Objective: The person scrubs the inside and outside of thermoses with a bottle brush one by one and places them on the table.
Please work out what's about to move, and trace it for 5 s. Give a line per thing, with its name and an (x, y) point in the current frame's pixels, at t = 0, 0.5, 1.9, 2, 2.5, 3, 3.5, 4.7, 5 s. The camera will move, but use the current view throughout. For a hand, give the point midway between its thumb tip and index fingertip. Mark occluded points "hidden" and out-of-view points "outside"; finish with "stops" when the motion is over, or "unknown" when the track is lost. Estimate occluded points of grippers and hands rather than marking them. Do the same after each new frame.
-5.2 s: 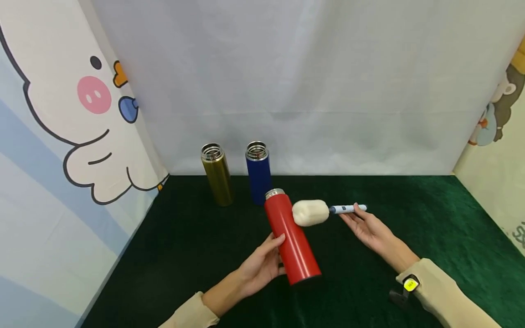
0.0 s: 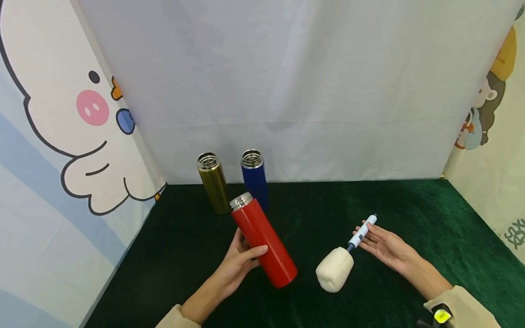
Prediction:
red thermos: (263, 241) (270, 225) (293, 181) stops
sponge bottle brush: (346, 252) (350, 253) (371, 233) (372, 233) (371, 232) (371, 232) (364, 232) stops
left hand: (254, 226) (264, 215) (289, 179) (288, 179) (288, 180) (281, 189) (235, 215) (190, 222) (190, 225)
right hand: (356, 218) (358, 220) (355, 194) (356, 194) (349, 197) (356, 199) (369, 197) (374, 201) (378, 201)

